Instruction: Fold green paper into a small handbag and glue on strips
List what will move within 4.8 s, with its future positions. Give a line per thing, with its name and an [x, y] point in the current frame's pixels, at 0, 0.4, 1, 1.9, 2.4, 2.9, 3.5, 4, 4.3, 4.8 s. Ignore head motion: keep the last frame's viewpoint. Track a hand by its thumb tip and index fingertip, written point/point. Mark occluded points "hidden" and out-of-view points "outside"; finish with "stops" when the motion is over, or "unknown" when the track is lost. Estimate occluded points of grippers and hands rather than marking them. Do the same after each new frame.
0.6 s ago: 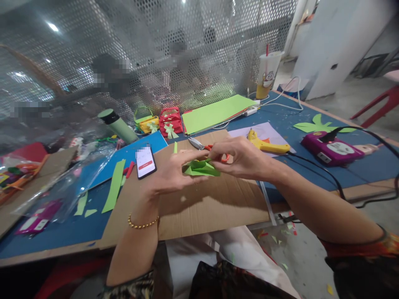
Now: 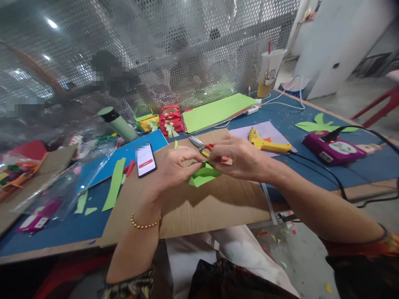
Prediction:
folded green paper handbag: [204, 174] [203, 177] [202, 176] [200, 168] [199, 158] [192, 150] [197, 154] [196, 154] [196, 157] [196, 158]
yellow hot glue gun: [262, 143] [262, 143] [262, 143] [258, 142] [256, 137] [233, 130] [240, 152] [240, 152] [238, 152] [236, 152]
left hand: [200, 161]/[206, 163] [202, 161]/[205, 165] [200, 159]/[203, 165] [197, 155]/[201, 158] [194, 146]/[197, 149] [187, 142]/[190, 143] [193, 146]/[198, 148] [189, 145]/[194, 146] stops
right hand: [212, 160]/[214, 167] [212, 158]/[213, 165] [212, 157]/[215, 164] [267, 134]/[270, 137] [261, 143]/[263, 137] [229, 145]/[228, 138] [236, 162]/[236, 158] [233, 161]/[235, 156] [234, 161]/[233, 157] [233, 161]/[236, 159]

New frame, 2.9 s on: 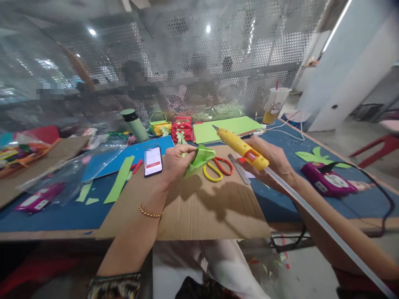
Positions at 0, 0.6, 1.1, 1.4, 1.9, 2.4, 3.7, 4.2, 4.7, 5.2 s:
folded green paper handbag: [201, 159] [204, 164] [204, 163] [204, 166] [204, 167] [203, 167] [205, 169] stops
yellow hot glue gun: [242, 148] [245, 169] [245, 168] [243, 168] stops
left hand: [198, 151]/[200, 152] [202, 156]/[206, 158] [199, 155]/[203, 156] [200, 154]/[204, 155] [201, 153]/[205, 156] [200, 152]/[202, 159] [203, 154]/[208, 157] stops
right hand: [237, 161]/[237, 154] [240, 177]/[240, 173] [238, 176]/[239, 172] [238, 176]/[237, 172] [237, 176]/[240, 174] [236, 174]/[244, 176] stops

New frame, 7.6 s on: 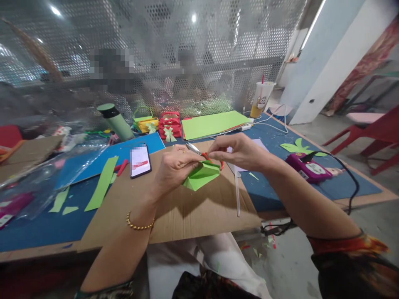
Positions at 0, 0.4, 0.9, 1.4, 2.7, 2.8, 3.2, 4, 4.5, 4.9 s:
folded green paper handbag: [201, 174] [201, 176] [201, 177] [202, 178] [202, 179] [203, 179] [204, 184] [202, 179] [200, 181] [204, 177]
left hand: [201, 159]/[207, 163] [199, 160]/[205, 163] [199, 161]/[203, 165] [201, 165]/[204, 169] [203, 165]/[204, 172] [203, 165]/[204, 171] [203, 170]/[205, 175] [202, 164]/[203, 169] [200, 166]/[203, 171] [205, 164]/[208, 168]
right hand: [208, 154]/[213, 160] [207, 164]/[210, 166] [205, 167]/[208, 168] [209, 164]/[214, 170] [215, 163]/[212, 169] [214, 162]/[212, 169] [213, 168]/[214, 173] [208, 169]/[210, 171] [209, 167]/[212, 174] [211, 158]/[210, 164]

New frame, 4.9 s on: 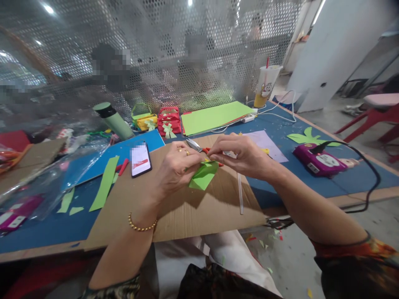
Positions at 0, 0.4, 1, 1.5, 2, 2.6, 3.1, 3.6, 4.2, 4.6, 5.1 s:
folded green paper handbag: [203, 175] [194, 168] [198, 170] [197, 172] [201, 162] [207, 151] [203, 159] [210, 185] [216, 198] [217, 202] [192, 148]
left hand: [203, 161]/[207, 165] [195, 149]/[195, 155] [203, 158]/[205, 159] [204, 158]/[208, 163] [190, 147]/[196, 144] [205, 156]/[200, 150] [209, 160]/[205, 164] [214, 187]/[212, 186] [218, 198]/[209, 191] [218, 202]/[212, 193] [194, 144]/[186, 143]
right hand: [209, 155]/[209, 161] [208, 160]/[198, 151] [200, 176]/[209, 176] [200, 177]/[213, 177] [205, 167]/[206, 168] [207, 157]/[213, 160] [208, 177]/[200, 158] [210, 179]/[194, 167] [219, 197]/[190, 166] [220, 199]/[185, 162] [203, 163]/[201, 150]

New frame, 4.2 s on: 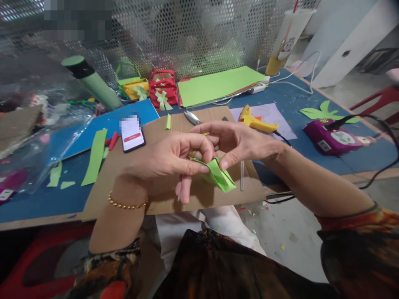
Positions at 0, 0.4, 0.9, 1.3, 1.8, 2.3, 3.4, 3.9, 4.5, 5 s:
folded green paper handbag: [218, 174] [218, 178] [191, 117] [200, 126] [201, 127] [200, 128] [195, 124] stops
left hand: [220, 174]/[210, 167] [221, 179]/[212, 169] [193, 109]/[183, 110] [213, 134]/[211, 128] [215, 141]/[216, 131] [214, 142]/[215, 133] [211, 133]/[207, 127] [212, 133]/[208, 132] [213, 128]/[206, 131] [205, 126]/[201, 128]
right hand: [222, 174]/[187, 139] [223, 176]/[182, 135] [204, 135]/[201, 121] [205, 130]/[215, 134] [207, 134]/[208, 135] [207, 134]/[209, 139] [209, 131]/[203, 130] [214, 132]/[209, 139] [209, 132]/[209, 137] [218, 117]/[215, 125]

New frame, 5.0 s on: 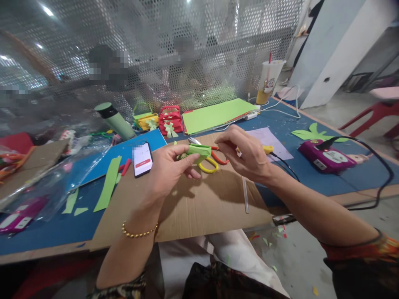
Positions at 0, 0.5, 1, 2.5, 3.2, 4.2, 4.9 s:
folded green paper handbag: [199, 152] [199, 155] [200, 159] [208, 189] [210, 189] stops
left hand: [207, 153]/[204, 154] [210, 157]/[206, 158] [209, 163]/[206, 165] [208, 196]/[209, 198] [211, 195]/[208, 188] [206, 192]/[213, 198] [188, 193]/[207, 198]
right hand: [218, 145]/[216, 152] [206, 155]/[209, 156] [204, 157]/[206, 156] [212, 186]/[212, 183] [215, 191]/[214, 191] [216, 194]/[215, 195] [216, 194]/[216, 194]

